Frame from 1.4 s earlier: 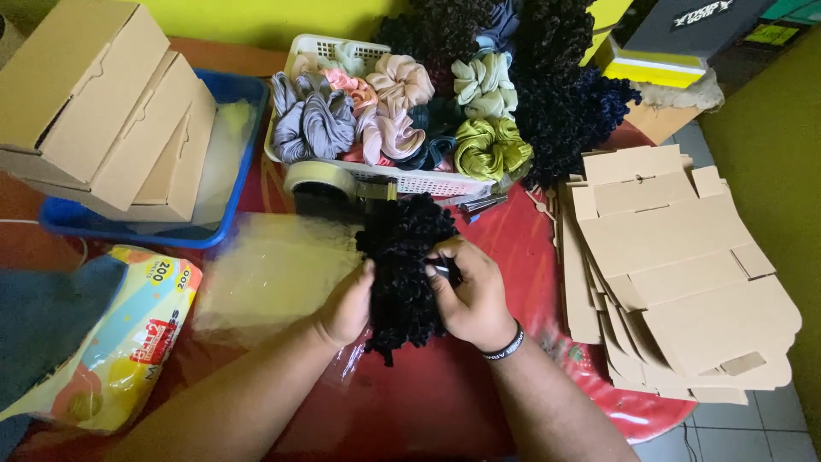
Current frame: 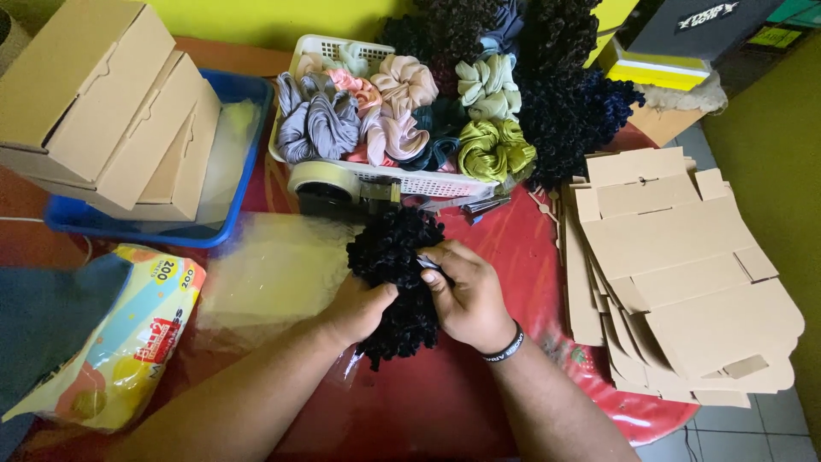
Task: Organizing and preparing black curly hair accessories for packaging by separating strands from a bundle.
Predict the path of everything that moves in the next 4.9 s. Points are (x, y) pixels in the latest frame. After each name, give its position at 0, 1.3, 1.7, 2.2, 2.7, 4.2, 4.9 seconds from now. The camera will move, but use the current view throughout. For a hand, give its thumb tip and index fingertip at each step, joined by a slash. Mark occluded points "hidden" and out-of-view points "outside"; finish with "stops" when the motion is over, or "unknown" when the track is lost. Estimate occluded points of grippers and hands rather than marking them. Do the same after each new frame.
black curly hair accessory: (398, 282) (415, 263) (407, 286) stops
small black thread snips: (430, 264) hidden hidden hidden hidden (447, 266) (446, 268)
left hand: (397, 283)/(402, 281) (420, 299)/(380, 214) (395, 267)/(392, 233) (401, 262)/(411, 248) (410, 280)/(397, 243) (397, 263)/(391, 242) (402, 262)/(394, 241)
right hand: (425, 267)/(415, 257) (438, 256)/(452, 226) (431, 264)/(436, 233) (436, 266)/(440, 222) (431, 276)/(432, 233) (424, 271)/(425, 231) (419, 273)/(423, 235)

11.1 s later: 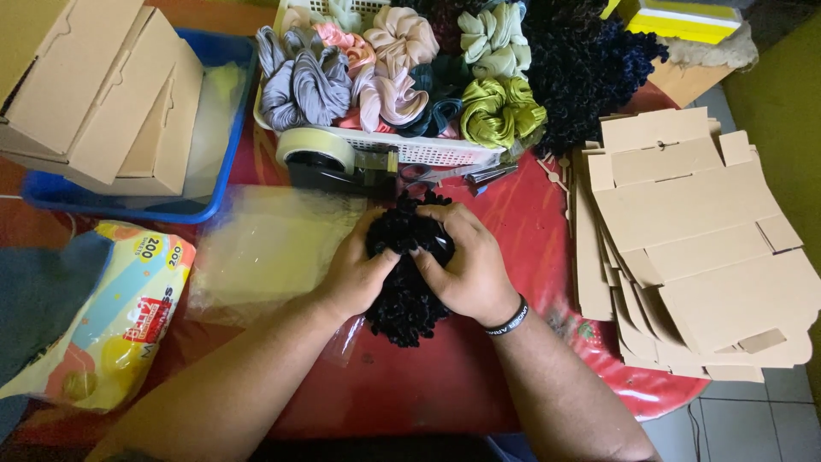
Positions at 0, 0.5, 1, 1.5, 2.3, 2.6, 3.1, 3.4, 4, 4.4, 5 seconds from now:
left hand: (403, 238)/(399, 221) (402, 241)/(400, 222) (401, 242)/(400, 221) (403, 238)/(402, 220) (405, 236)/(403, 220) (403, 241)/(400, 222) (400, 242)/(396, 222) (400, 247)/(391, 208) (407, 254)/(398, 202) (408, 252)/(402, 201) (410, 257)/(395, 216)
right hand: (417, 248)/(418, 210) (417, 248)/(418, 211) (417, 248)/(418, 210) (416, 248)/(417, 210) (416, 249)/(417, 211) (416, 248)/(417, 210) (429, 241)/(424, 209) (433, 243)/(429, 205) (420, 241)/(423, 209) (419, 243)/(422, 211) (415, 246)/(418, 214)

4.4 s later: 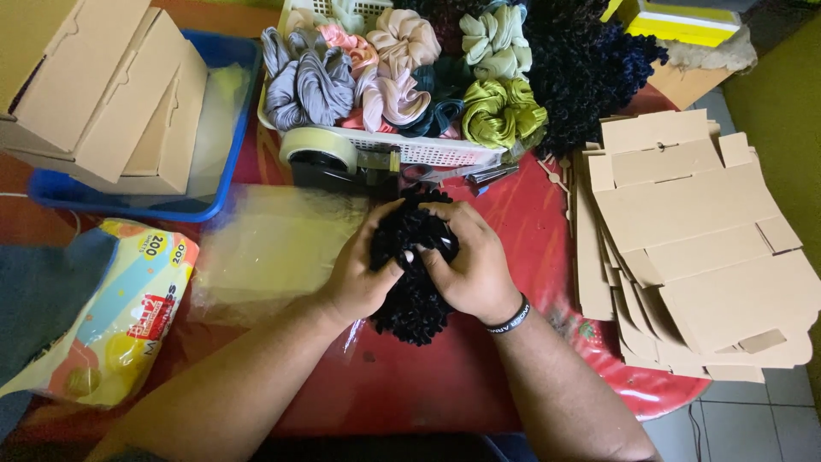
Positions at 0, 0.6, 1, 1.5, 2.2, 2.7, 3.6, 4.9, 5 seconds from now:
left hand: (410, 250)/(404, 200) (412, 256)/(397, 215) stops

